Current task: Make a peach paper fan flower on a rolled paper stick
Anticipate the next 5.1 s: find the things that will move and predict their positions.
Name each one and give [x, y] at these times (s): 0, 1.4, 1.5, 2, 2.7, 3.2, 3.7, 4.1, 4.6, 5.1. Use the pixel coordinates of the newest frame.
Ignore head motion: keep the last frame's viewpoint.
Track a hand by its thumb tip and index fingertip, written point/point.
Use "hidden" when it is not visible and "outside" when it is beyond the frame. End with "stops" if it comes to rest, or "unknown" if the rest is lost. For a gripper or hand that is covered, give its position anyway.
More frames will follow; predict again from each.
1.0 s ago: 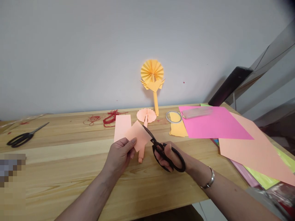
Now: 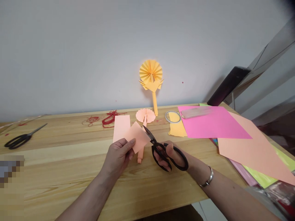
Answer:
right hand: [169, 145]/[159, 162] [159, 149]/[163, 159] [159, 148]/[162, 159] [158, 149]/[161, 160] [166, 143]/[160, 161] [168, 141]/[161, 162] [164, 142]/[159, 160] [162, 142]/[158, 161] [160, 142]/[160, 161] [163, 142]/[161, 160]

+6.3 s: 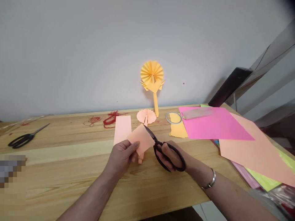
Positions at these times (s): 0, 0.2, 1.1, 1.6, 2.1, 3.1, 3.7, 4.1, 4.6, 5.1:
right hand: [157, 144]/[161, 161] [158, 144]/[161, 160] [168, 141]/[161, 160] [158, 142]/[162, 159] [164, 142]/[161, 159] [167, 142]/[163, 160] [159, 143]/[164, 160] [167, 143]/[164, 161] [168, 142]/[165, 161] [161, 144]/[167, 161]

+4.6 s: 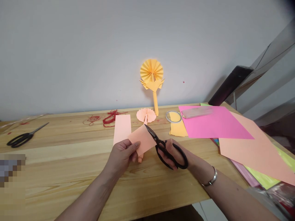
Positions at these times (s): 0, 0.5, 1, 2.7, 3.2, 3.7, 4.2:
black-handled scissors: [166, 149] [166, 148] [172, 134] [174, 125] [167, 137] stops
peach paper square: [142, 139] [142, 139] [143, 140] [138, 134] [140, 140] [149, 155] [147, 154]
left hand: [140, 142]/[136, 151] [140, 142]/[136, 151] [141, 142]/[138, 151] [137, 139]/[134, 146] [146, 147]/[144, 141] [143, 146]/[147, 145] [146, 147]/[146, 149]
right hand: [168, 140]/[164, 160] [161, 142]/[167, 159] [161, 137]/[168, 141] [172, 128]/[174, 130] [153, 147]/[161, 142] [156, 149]/[162, 144] [155, 150]/[162, 143]

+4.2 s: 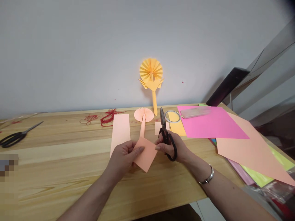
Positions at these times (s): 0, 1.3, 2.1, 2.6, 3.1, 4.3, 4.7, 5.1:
black-handled scissors: [166, 136] [164, 144] [161, 155] [160, 155] [161, 155] [159, 155] stops
peach paper square: [145, 154] [129, 135] [125, 133] stops
left hand: [145, 146]/[145, 148] [133, 137]/[133, 135] [127, 135]/[127, 130] [128, 135]/[128, 132] [127, 134]/[128, 132] [131, 136]/[130, 134] stops
right hand: [153, 150]/[161, 143] [166, 147]/[160, 150] [165, 149]/[163, 166] [165, 146]/[160, 167] [166, 146]/[159, 166] [160, 149]/[157, 168] [160, 145]/[154, 165] [160, 147]/[154, 165]

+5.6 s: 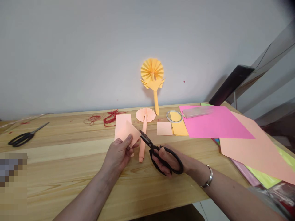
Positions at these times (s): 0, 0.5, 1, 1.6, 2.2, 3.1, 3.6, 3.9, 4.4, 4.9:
right hand: [160, 149]/[159, 165] [158, 150]/[161, 166] [158, 150]/[163, 166] [160, 148]/[162, 166] [163, 148]/[163, 167] [159, 149]/[167, 166] [159, 150]/[167, 167] [159, 150]/[167, 167] stops

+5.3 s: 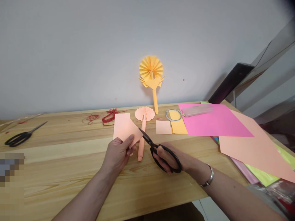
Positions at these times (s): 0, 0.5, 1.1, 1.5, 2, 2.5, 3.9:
right hand: [157, 148]/[167, 168] [157, 148]/[168, 167] [160, 147]/[170, 168] [160, 147]/[169, 168] [157, 148]/[166, 167] [159, 147]/[167, 168] [162, 143]/[164, 165]

